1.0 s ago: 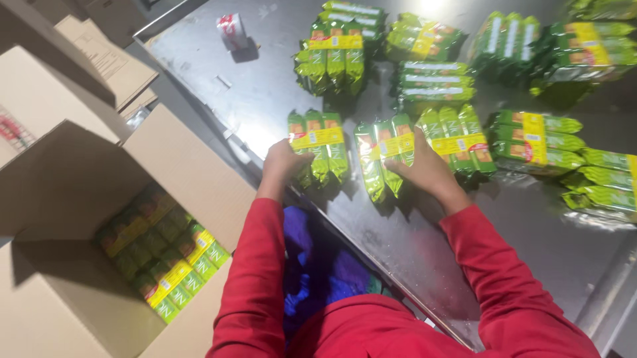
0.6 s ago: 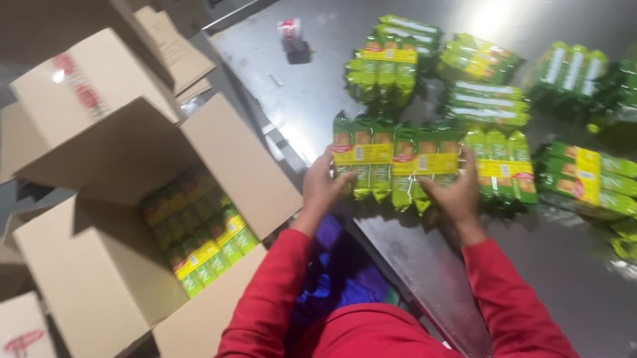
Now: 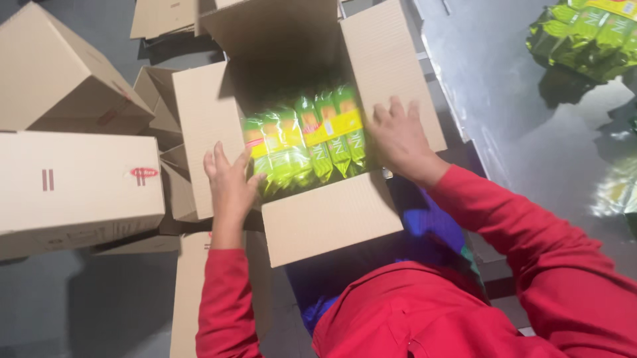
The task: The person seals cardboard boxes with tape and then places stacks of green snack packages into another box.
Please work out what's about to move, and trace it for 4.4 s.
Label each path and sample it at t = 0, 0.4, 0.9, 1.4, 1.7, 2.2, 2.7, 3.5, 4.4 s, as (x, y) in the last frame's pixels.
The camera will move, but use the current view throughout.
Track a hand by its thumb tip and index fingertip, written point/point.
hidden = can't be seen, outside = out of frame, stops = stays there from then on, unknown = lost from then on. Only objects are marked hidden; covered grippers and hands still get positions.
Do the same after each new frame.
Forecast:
green snack bundle with yellow band: (276, 149) (279, 165) (311, 160) stops
green snack bundle with yellow band: (332, 131) (330, 139) (352, 150) stops
green snack bundle with yellow band: (587, 35) (587, 35) (587, 35) (541, 161) (557, 223) (556, 189) (563, 203) (396, 104) (282, 100)
green snack bundle with yellow band: outside outside outside outside outside (613, 285) outside (626, 110) (327, 88)
left hand: (262, 177)/(249, 145) (274, 170)/(263, 147) (281, 170)/(276, 153) (322, 161)/(319, 138) (576, 207)/(567, 171) (563, 182)/(575, 140) (571, 195)/(571, 165) (368, 133)/(332, 105) (316, 135)/(304, 129)
right hand: (352, 141)/(365, 102) (285, 164)/(269, 124) (423, 36)/outside (541, 199)/(581, 154) outside outside outside (570, 120)/outside (333, 91)/(337, 79)

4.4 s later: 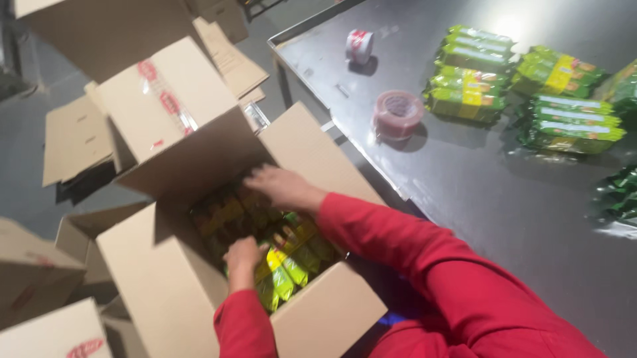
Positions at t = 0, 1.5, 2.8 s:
green snack bundle with yellow band: (466, 93) (454, 204) (252, 284)
green snack bundle with yellow band and white stripes: (572, 125) (541, 191) (301, 253)
left hand: (268, 244)/(255, 241) (469, 215)/(446, 199) (257, 326)/(232, 301)
right hand: (270, 205)/(269, 191) (553, 198)/(597, 168) (345, 260)/(332, 234)

